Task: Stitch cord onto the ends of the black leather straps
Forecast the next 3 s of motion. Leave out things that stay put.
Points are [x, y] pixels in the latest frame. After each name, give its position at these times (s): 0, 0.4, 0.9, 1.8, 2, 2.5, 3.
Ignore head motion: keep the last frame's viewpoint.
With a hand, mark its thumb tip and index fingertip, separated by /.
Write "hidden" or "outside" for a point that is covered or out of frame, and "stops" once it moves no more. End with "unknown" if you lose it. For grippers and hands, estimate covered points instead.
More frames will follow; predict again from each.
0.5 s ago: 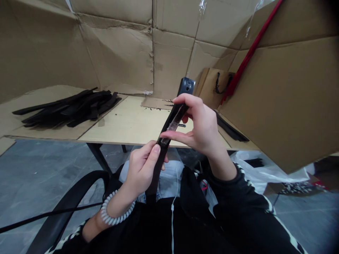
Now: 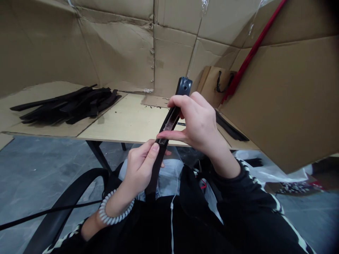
small metal thread snips: [171, 125] [172, 122] [174, 123] [172, 127] [180, 116] [167, 132] [175, 122]
left hand: [158, 144]/[166, 145] [157, 145]/[167, 146] [158, 144]/[167, 149] [156, 143]/[166, 149] [155, 142]/[165, 146] [155, 141]/[164, 153] [154, 139]/[169, 144]
right hand: [156, 137]/[166, 107] [158, 139]/[170, 105] [159, 138]/[171, 108] [156, 141]/[168, 117] [163, 128]/[177, 97] [153, 140]/[163, 123] [167, 119]/[175, 102]

